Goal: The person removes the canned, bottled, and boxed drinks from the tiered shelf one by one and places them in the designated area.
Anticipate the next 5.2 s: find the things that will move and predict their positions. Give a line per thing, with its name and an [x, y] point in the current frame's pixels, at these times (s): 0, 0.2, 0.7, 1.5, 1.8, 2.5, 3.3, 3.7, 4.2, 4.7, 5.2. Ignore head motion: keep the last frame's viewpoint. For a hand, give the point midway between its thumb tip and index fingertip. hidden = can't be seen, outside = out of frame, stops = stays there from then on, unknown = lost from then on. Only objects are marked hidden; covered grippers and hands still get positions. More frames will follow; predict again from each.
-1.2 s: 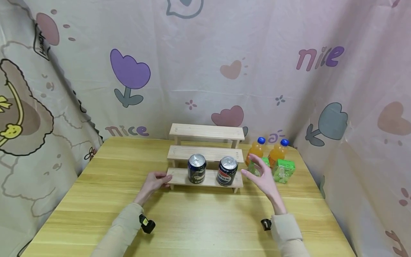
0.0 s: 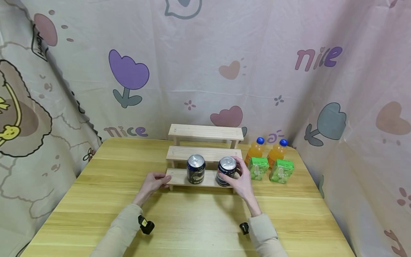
black Pepsi can: [226, 171] [226, 171] [227, 173] [248, 172] [263, 174] [283, 180] [286, 184] stops
right hand: [222, 166] [222, 166] [223, 168] [246, 168] [262, 169] [282, 175] [286, 180] [286, 179] [286, 176] [231, 168] [202, 168]

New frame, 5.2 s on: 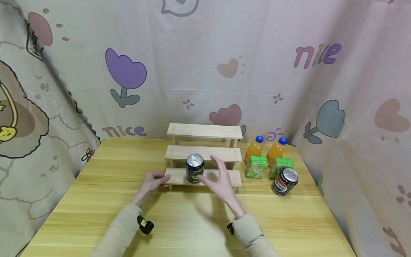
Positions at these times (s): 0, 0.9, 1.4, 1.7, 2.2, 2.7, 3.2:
dark blue drink can: [195, 168] [195, 169] [196, 168] [200, 167] [218, 165] [246, 167] [260, 174]
right hand: [201, 167] [189, 165] [189, 165] [193, 163] [213, 162] [244, 163] [258, 170]

